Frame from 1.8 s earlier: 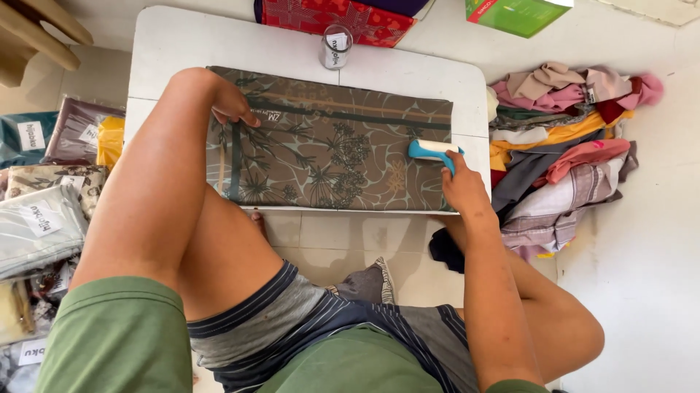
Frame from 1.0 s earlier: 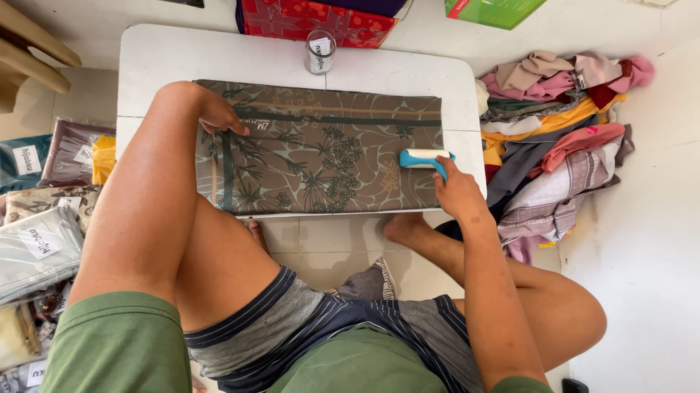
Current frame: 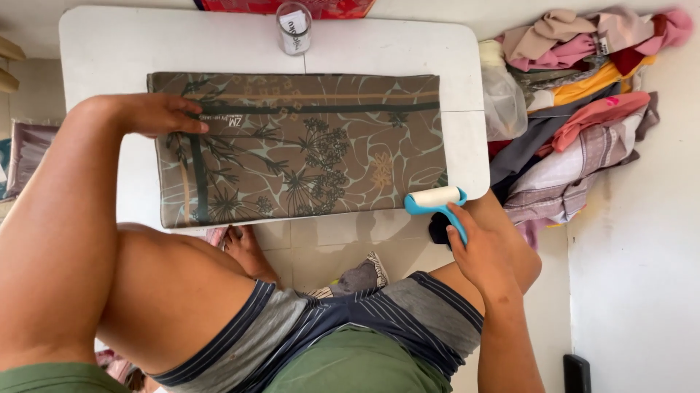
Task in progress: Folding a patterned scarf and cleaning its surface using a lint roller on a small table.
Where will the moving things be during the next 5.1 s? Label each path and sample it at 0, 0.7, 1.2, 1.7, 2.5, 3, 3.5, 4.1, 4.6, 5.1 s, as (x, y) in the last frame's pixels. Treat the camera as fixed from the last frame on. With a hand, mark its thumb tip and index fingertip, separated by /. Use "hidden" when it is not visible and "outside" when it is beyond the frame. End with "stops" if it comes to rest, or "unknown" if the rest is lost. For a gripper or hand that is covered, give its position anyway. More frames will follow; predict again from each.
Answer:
blue lint roller: (436, 203) (434, 201) (404, 189) (196, 196) (287, 192) (295, 131) (222, 124) (211, 109) (218, 105) (421, 121)
left hand: (203, 133)/(195, 115) (207, 133)/(197, 136) (197, 139)/(190, 118) (181, 136)/(189, 111) (185, 159)/(188, 105) (184, 179)/(184, 104) (174, 152)/(150, 89) (177, 133)/(164, 81) (185, 144)/(180, 92) (196, 150)/(183, 107)
right hand: (452, 230)/(454, 206) (453, 224)/(450, 200) (446, 198)/(417, 178) (230, 203)/(213, 183) (315, 193)/(301, 173) (319, 134)/(311, 114) (240, 118)/(227, 106) (233, 107)/(222, 95) (258, 112)/(238, 93) (450, 125)/(442, 111)

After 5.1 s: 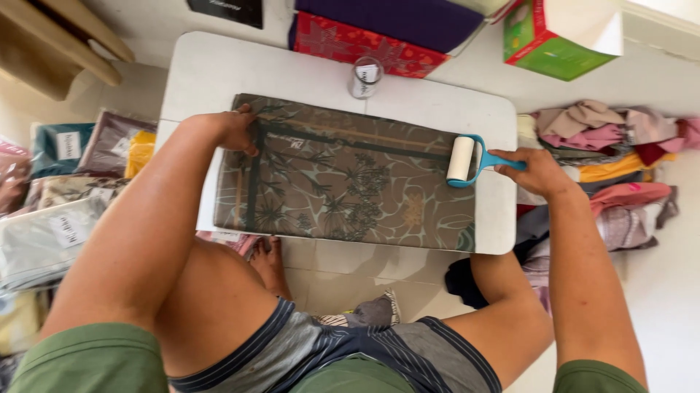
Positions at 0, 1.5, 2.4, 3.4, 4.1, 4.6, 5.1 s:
blue lint roller: (468, 160) (470, 141) (469, 148) (443, 226) (264, 206) (224, 197) (418, 224)
left hand: (256, 157)/(251, 117) (259, 150)/(245, 115) (249, 145)/(242, 118) (255, 147)/(252, 119) (255, 142)/(256, 118) (248, 149)/(257, 125) (242, 153)/(258, 127)
right hand: (497, 169)/(490, 154) (476, 164)/(482, 150) (478, 172)/(485, 154) (471, 245)/(456, 221) (296, 216)/(276, 200) (257, 210)/(234, 195) (448, 237)/(430, 218)

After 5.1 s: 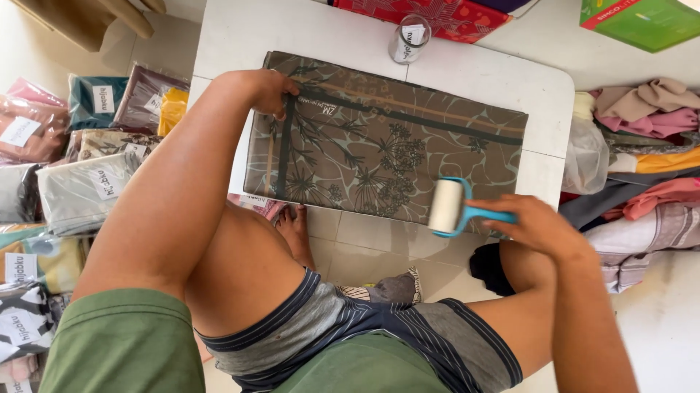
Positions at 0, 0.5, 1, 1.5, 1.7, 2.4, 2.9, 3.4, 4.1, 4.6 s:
blue lint roller: (453, 207) (396, 155) (308, 139) (467, 147) (452, 139) (299, 95) (469, 126) (482, 200) (496, 157) (499, 162)
left hand: (277, 120)/(294, 95) (284, 98)/(294, 78) (278, 97)/(289, 78) (283, 111)/(286, 88) (279, 99)/(285, 84) (266, 77)/(280, 63) (279, 102)/(289, 94) (275, 103)/(282, 92) (280, 103)/(280, 88) (279, 99)/(280, 86)
right hand: (485, 224)/(467, 203) (419, 165)/(407, 147) (332, 149)/(319, 130) (498, 168)/(490, 142) (481, 152)/(470, 131) (325, 102)/(310, 84) (500, 132)/(487, 120) (500, 219)/(503, 198) (496, 187)/(509, 168) (499, 190)/(518, 171)

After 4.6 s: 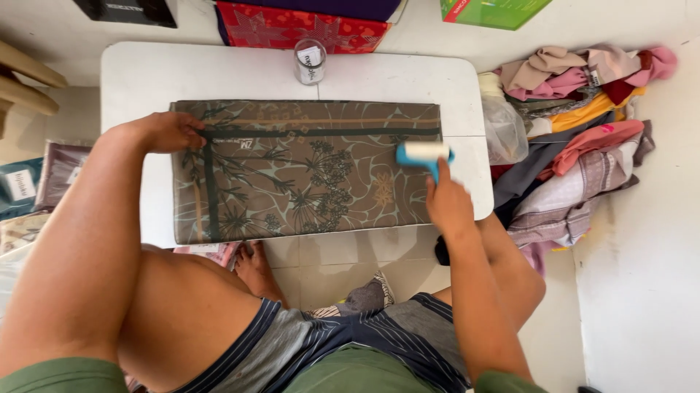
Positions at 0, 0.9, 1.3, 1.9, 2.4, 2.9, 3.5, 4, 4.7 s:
blue lint roller: (425, 155) (430, 222) (386, 127) (390, 225) (351, 164) (339, 175) (306, 184) (291, 154) (273, 206)
right hand: (432, 181)/(444, 159) (444, 258)/(450, 230) (391, 152)/(401, 132) (397, 260)/(405, 230) (360, 194)/(363, 175) (349, 210)/(353, 189) (318, 215)/(323, 192) (298, 191)/(305, 166) (304, 210)/(284, 199)

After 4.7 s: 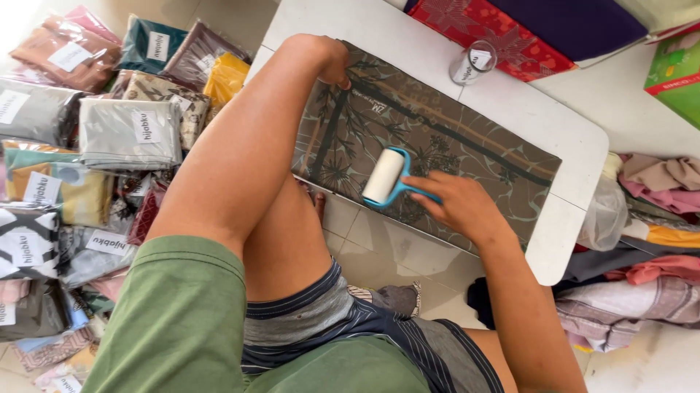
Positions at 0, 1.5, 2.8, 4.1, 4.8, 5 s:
brown and green patterned scarf: (421, 153) (421, 153) (421, 153) (427, 175) (543, 125) (486, 149)
blue lint roller: (389, 179) (325, 106) (670, 118) outside stops
left hand: (342, 88)/(335, 73) (332, 73)/(331, 69) (350, 88)/(365, 53) (348, 97)/(357, 81) (372, 56)/(387, 45) (340, 127)/(357, 126)
right hand: (416, 198)/(403, 179) (356, 120)/(340, 103) (620, 165)/(664, 148) (529, 187)/(533, 177) (657, 196)/(668, 188) (573, 235)/(567, 226)

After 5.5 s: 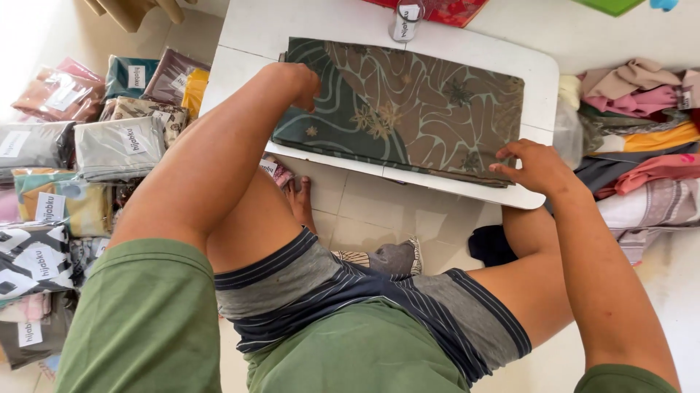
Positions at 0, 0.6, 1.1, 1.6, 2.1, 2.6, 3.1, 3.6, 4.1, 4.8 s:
blue lint roller: (663, 4) (663, 4) (663, 4) (663, 4) (663, 4) (663, 4) outside (490, 154) (544, 110) (485, 179)
left hand: (309, 113)/(313, 97) (303, 109)/(317, 67) (305, 62)/(303, 32) (306, 60)/(307, 35) (307, 105)/(317, 60) (309, 104)/(306, 67) (311, 111)/(311, 87) (325, 116)/(330, 81) (464, 138)/(480, 108) (390, 128)/(399, 89)
right hand: (495, 170)/(502, 159) (471, 153)/(475, 107) (461, 166)/(466, 112) (470, 172)/(466, 118) (465, 155)/(471, 98) (520, 59)/(551, 36) outside (495, 177)/(504, 162) (555, 142)/(567, 118) (497, 200)/(501, 185)

